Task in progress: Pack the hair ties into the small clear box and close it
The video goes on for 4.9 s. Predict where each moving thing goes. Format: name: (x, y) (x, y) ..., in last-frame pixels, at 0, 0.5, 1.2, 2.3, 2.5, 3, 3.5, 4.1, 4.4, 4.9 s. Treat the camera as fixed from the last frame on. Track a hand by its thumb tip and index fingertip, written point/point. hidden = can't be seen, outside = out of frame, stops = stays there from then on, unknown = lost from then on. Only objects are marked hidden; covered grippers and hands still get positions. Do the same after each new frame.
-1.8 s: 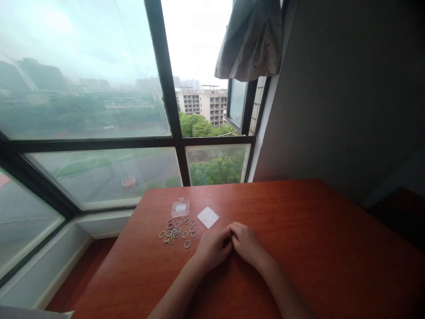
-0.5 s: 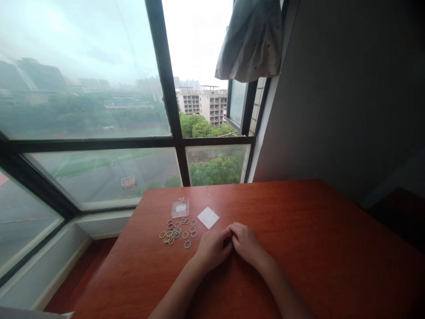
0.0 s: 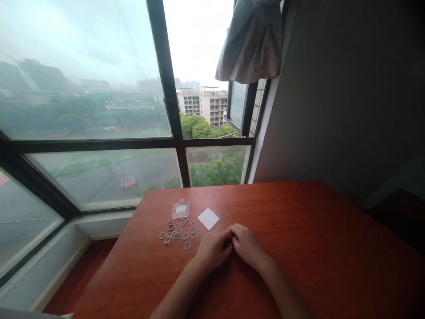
small clear plastic box: (181, 209) (181, 209) (181, 209) (183, 211) (199, 213) (221, 219) (215, 217) (215, 218) stops
clear square box lid: (209, 219) (209, 219) (209, 219) (209, 219) (216, 219) (235, 221) (232, 217) (234, 216) (236, 214) (229, 220)
pile of colorful hair ties: (178, 233) (178, 233) (178, 233) (185, 235) (195, 239) (220, 252) (217, 248) stops
left hand: (230, 244)/(232, 244) (230, 244)/(232, 244) (230, 244)/(232, 245) (183, 212)/(184, 209) (198, 217)/(199, 215) (224, 228)/(223, 219) (212, 226)/(213, 227) (209, 226)/(209, 230) (209, 226)/(210, 230) (207, 233)/(209, 237)
right hand: (235, 237)/(230, 241) (235, 237)/(229, 241) (235, 237)/(230, 241) (230, 232)/(223, 227) (231, 229)/(225, 222) (243, 223)/(239, 219) (241, 226)/(235, 222) (237, 226)/(231, 226) (244, 222)/(238, 213) (239, 229)/(233, 227)

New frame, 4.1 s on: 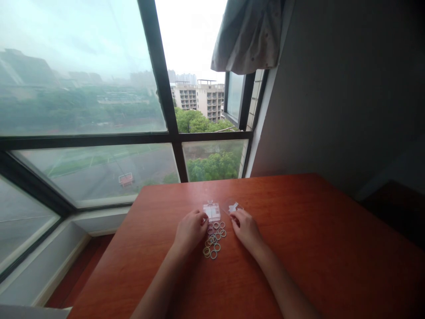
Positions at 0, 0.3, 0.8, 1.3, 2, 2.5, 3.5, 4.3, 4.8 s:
pile of colorful hair ties: (214, 240) (214, 240) (214, 240) (214, 244) (219, 246) (223, 250) (220, 253) stops
dark purple hair tie: hidden hidden hidden hidden hidden hidden (214, 237) (211, 218) (209, 214)
left hand: (206, 220)/(207, 223) (206, 220)/(207, 223) (204, 227)/(206, 230) (207, 255)/(211, 239) (211, 249)/(214, 238) (210, 248)/(213, 250) (211, 246)/(213, 244) (208, 230)/(213, 224) (206, 225)/(210, 217)
right hand: (234, 219)/(228, 219) (240, 215)/(235, 207) (236, 222)/(230, 220) (222, 237)/(216, 233) (229, 235)/(225, 234) (229, 241)/(225, 241) (231, 240)/(229, 238) (231, 231)/(225, 224) (223, 235)/(220, 235)

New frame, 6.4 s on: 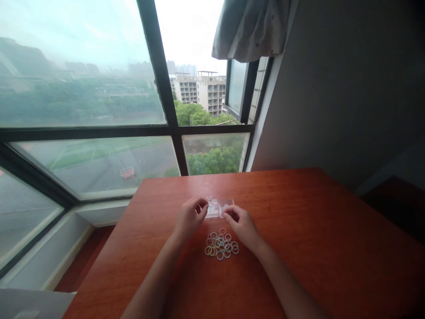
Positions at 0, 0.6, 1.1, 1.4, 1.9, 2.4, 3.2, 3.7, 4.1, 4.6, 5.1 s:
pale purple hair tie: (209, 241) (209, 241) (210, 240) (211, 239) (220, 214) (205, 204) hidden hidden hidden hidden hidden
pink hair tie: (222, 231) (222, 231) (222, 231) (222, 231) (222, 231) (222, 231) (223, 231) (223, 232) (223, 226) (222, 215) (203, 203)
left hand: (207, 207)/(208, 209) (199, 203)/(200, 205) (198, 203)/(199, 205) (199, 204)/(200, 205) (218, 215)/(220, 216) (204, 204)/(205, 205) (200, 203)/(200, 204) (204, 206)/(206, 207) (207, 207)/(209, 207) (220, 218)/(222, 220) (201, 201)/(202, 203)
right hand: (224, 215)/(223, 218) (218, 229)/(216, 230) (213, 241)/(210, 241) (213, 239)/(210, 239) (224, 214)/(224, 215) (226, 219)/(223, 220) (226, 230)/(225, 229) (227, 230)/(226, 231) (226, 225)/(226, 226) (226, 215)/(226, 218) (223, 221)/(221, 223)

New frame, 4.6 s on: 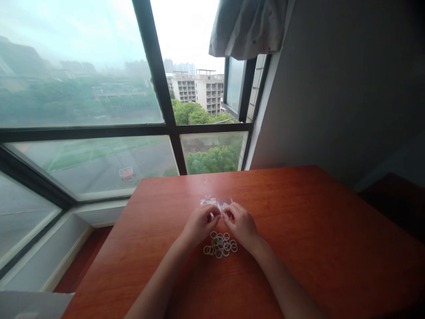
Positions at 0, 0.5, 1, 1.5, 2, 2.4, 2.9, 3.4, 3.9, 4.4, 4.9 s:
pink hair tie: (220, 214) (201, 202) hidden hidden hidden hidden hidden hidden hidden hidden hidden
pink hair tie: (205, 228) (205, 228) (206, 228) (220, 225) (224, 224) (221, 211) (221, 212) (202, 202) hidden hidden hidden
left hand: (219, 217)/(220, 219) (200, 200)/(200, 202) (200, 201)/(201, 201) (202, 204)/(203, 203) (201, 204)/(203, 204) (217, 211)/(219, 212) (218, 214)/(219, 216) (200, 200)/(200, 202) (199, 202)/(199, 203) stops
right hand: (225, 214)/(224, 216) (221, 220)/(220, 222) (213, 231)/(207, 231) (223, 226)/(222, 225) (226, 224)/(225, 225) (226, 215)/(225, 215) (226, 213)/(224, 213) (228, 215)/(224, 215) (231, 238)/(229, 233) (229, 241)/(224, 234) (220, 240)/(217, 236)

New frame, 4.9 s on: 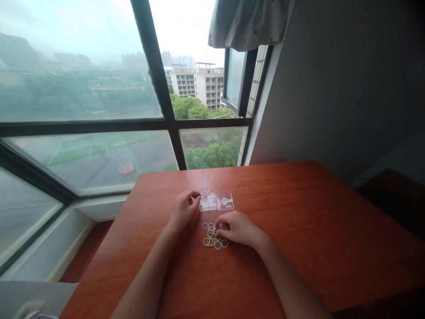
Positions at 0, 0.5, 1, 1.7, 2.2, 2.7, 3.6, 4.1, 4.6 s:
light pink hair tie: (216, 231) (218, 226) (220, 206) (220, 208) (202, 200) hidden hidden hidden hidden
pale pastel hair tie: hidden hidden hidden hidden hidden (218, 227) (218, 226) (219, 215) (220, 207)
left hand: (199, 198)/(201, 198) (200, 198)/(201, 199) (218, 206)/(218, 206) (219, 209)/(218, 212) (200, 201)/(200, 203) (199, 201)/(200, 201) (199, 201)/(201, 202) (203, 202)/(205, 203) (219, 208)/(219, 210)
right hand: (219, 233)/(216, 229) (220, 227)/(217, 229) (222, 209)/(223, 211) (222, 207)/(223, 210) (221, 223)/(221, 224) (220, 226)/(220, 224) (222, 228)/(221, 227) (221, 217)/(221, 217) (221, 209)/(223, 210)

